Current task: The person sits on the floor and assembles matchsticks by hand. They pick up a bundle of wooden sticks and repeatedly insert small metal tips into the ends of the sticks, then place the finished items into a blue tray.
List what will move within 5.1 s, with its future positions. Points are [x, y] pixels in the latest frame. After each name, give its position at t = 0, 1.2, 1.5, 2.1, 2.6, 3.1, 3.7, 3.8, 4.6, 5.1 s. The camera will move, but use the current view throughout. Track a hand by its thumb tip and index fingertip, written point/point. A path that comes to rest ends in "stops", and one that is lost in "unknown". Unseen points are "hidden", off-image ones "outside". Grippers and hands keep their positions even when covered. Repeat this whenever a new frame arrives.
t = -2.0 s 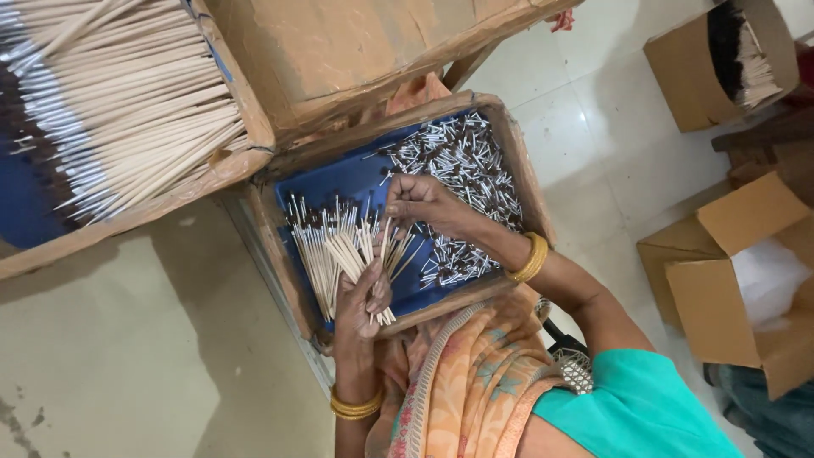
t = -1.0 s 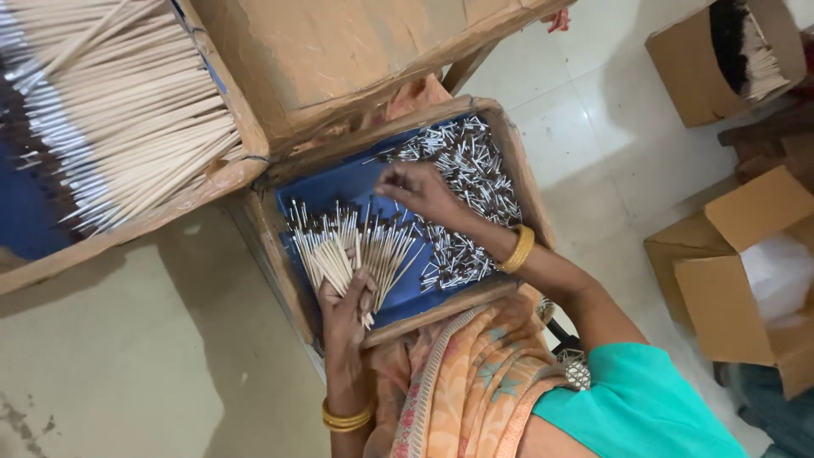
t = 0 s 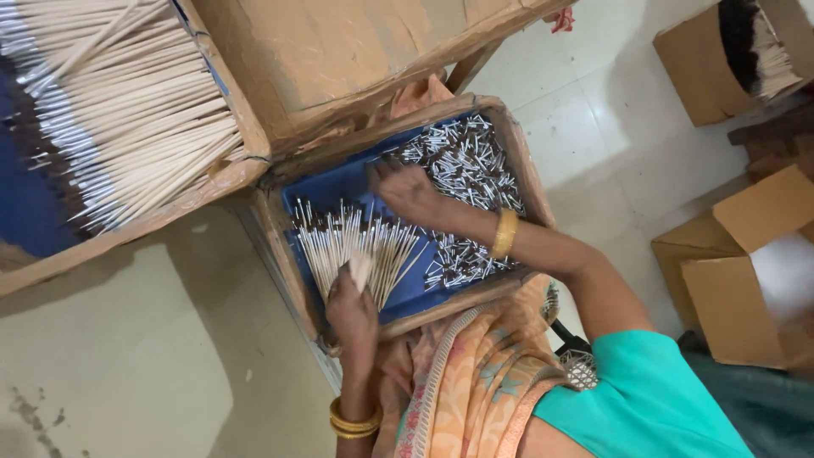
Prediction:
bundle of bare wooden sticks: [359, 271] [381, 266] [363, 282] [352, 265] [358, 264] [353, 292] [362, 276] [361, 277] [348, 283] [357, 269]
left hand: [364, 288]/[353, 261] [387, 271]/[385, 265] [367, 291]/[360, 266] [372, 264]/[373, 248] [383, 262]/[385, 250] [361, 287]/[363, 277] [379, 272]/[384, 257] [380, 272]/[384, 260] [360, 290]/[357, 276] [377, 263]/[380, 253]
right hand: [376, 197]/[380, 189] [393, 217]/[398, 222] [388, 193]/[398, 191] [395, 181]/[396, 178] [393, 210]/[396, 214] [371, 192]/[377, 185] [393, 212]/[392, 216] [396, 215]/[396, 218] [386, 183]/[385, 172] [391, 195]/[391, 196]

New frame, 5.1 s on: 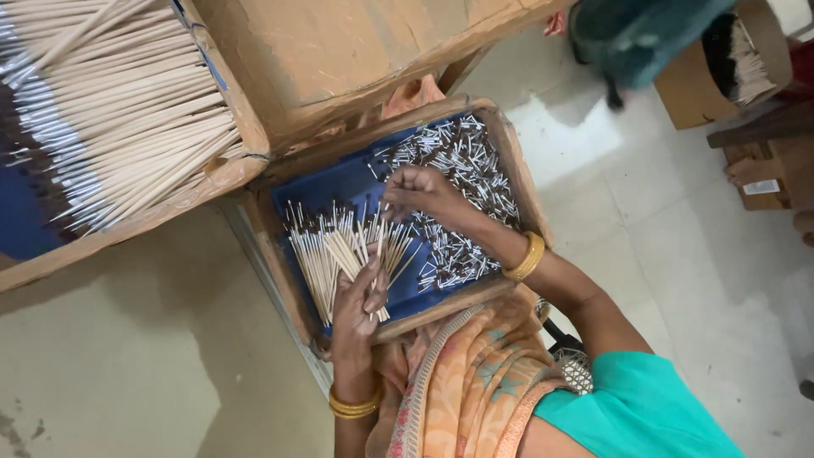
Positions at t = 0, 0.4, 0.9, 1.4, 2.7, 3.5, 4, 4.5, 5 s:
bundle of bare wooden sticks: [354, 268] [356, 269] [342, 277] [352, 277] [338, 267] [384, 264] [356, 272] [331, 285] [351, 274]
left hand: [374, 262]/[377, 252] [383, 263]/[384, 251] [356, 282]/[357, 269] [370, 272]/[376, 256] [359, 269]/[357, 253] [384, 265]/[383, 251] [386, 266]/[387, 257] [349, 288]/[353, 276] [369, 271]/[373, 257]
right hand: [389, 194]/[388, 195] [390, 213]/[393, 216] [361, 189]/[371, 188] [391, 210]/[385, 210] [398, 176]/[401, 167] [392, 218]/[398, 220] [395, 221]/[402, 217] [392, 185]/[382, 174] [388, 206]/[387, 208]

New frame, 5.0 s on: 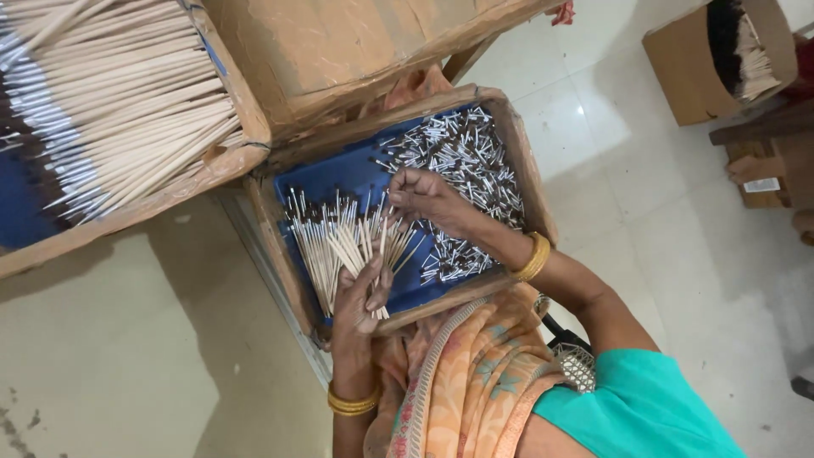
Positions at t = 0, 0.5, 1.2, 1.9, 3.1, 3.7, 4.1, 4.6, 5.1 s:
bundle of bare wooden sticks: [355, 263] [380, 255] [365, 258] [359, 261] [363, 264] [336, 255] [337, 248] [340, 250] [347, 235]
left hand: [373, 261]/[377, 247] [381, 263]/[379, 247] [370, 270]/[373, 249] [378, 259]/[385, 245] [391, 261]/[395, 250] [353, 250]/[359, 238] [357, 243]/[367, 232] [358, 246]/[368, 237] [358, 248]/[363, 244]
right hand: [394, 195]/[393, 197] [391, 204]/[395, 207] [408, 181]/[399, 168] [400, 200]/[397, 203] [403, 217]/[407, 215] [380, 228]/[371, 207] [375, 257]/[358, 247] [358, 297]/[336, 301] [397, 182]/[387, 170]

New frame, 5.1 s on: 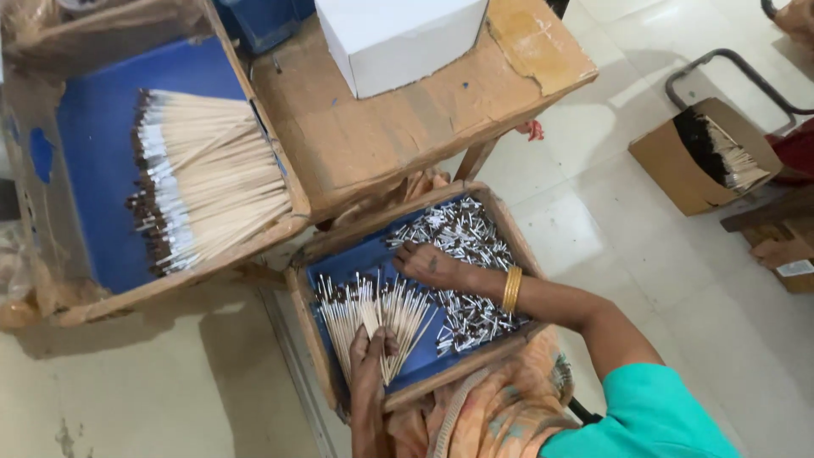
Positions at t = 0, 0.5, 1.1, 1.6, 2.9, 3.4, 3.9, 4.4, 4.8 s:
bundle of bare wooden sticks: [370, 319] [373, 338] [378, 342] [367, 350] [368, 350] [378, 342] [379, 347] [362, 350] [379, 343]
left hand: [380, 330]/[385, 327] [389, 341]/[389, 325] [402, 340]/[403, 331] [375, 354]/[378, 351] [377, 353]/[382, 340] [392, 343]/[395, 327] [403, 343]/[409, 336] [372, 356]/[376, 344] [392, 345]/[392, 329]
right hand: [411, 270]/[402, 261] [410, 274]/[410, 273] [408, 295]/[409, 299] [396, 269]/[395, 264] [400, 286]/[405, 278] [406, 281]/[406, 284] [408, 296]/[409, 299] [411, 283]/[407, 273] [403, 285]/[401, 284]

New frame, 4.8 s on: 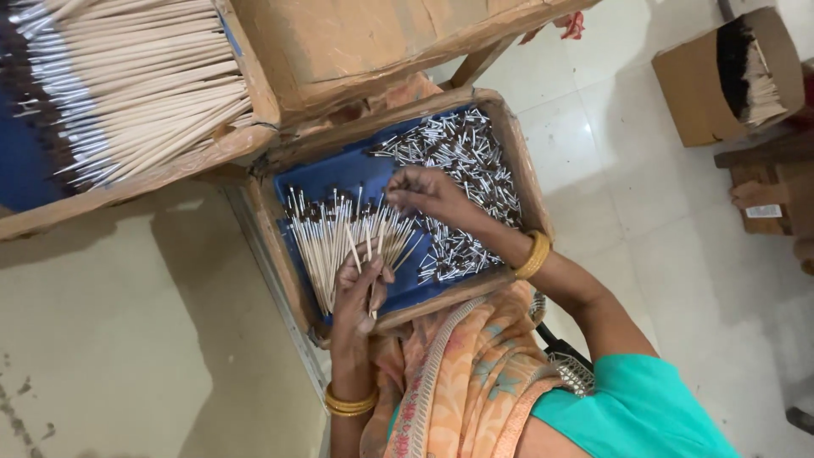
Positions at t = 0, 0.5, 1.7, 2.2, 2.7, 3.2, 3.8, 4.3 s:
bundle of bare wooden sticks: [361, 257] [371, 259] [383, 249] [381, 255] [384, 262] [380, 247] [357, 252] [387, 248]
left hand: [375, 260]/[376, 242] [385, 260]/[390, 251] [380, 259]/[388, 250] [388, 258]/[389, 251] [388, 268]/[398, 255] [379, 259]/[378, 248] [366, 263]/[357, 244] [379, 264]/[389, 246]
right hand: [394, 195]/[392, 193] [393, 211]/[397, 214] [400, 203]/[400, 208] [396, 207]/[399, 213] [406, 215]/[407, 211] [383, 209]/[393, 212] [400, 166]/[390, 157] [400, 200]/[399, 203]

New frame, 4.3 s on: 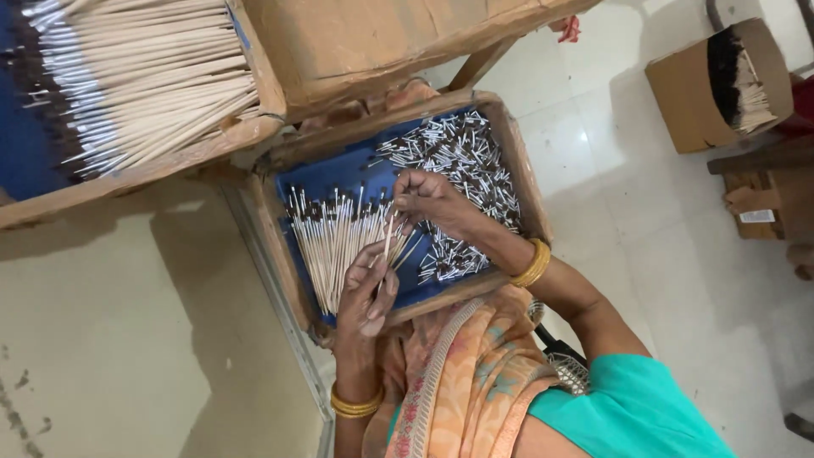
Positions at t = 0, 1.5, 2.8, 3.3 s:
bunch of metal-tipped sticks: [340, 239] [374, 237] [331, 211] [365, 185]
left hand: [379, 261]/[388, 244] [388, 247]/[367, 218] [367, 210]/[353, 199] [397, 218]/[368, 194]
right hand: [400, 197]/[399, 200] [377, 233]/[368, 233] [371, 257]/[340, 190] [387, 218]/[374, 159]

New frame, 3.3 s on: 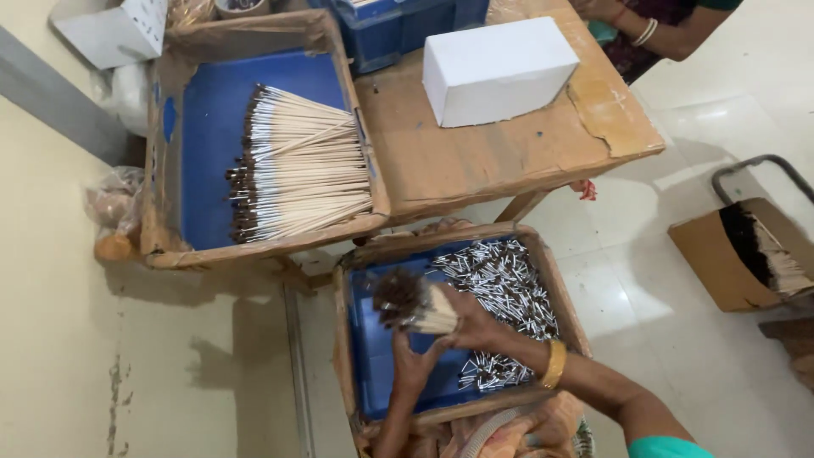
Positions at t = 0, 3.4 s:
bunch of metal-tipped sticks: [417, 305] [299, 113]
right hand: [435, 332]/[427, 283] outside

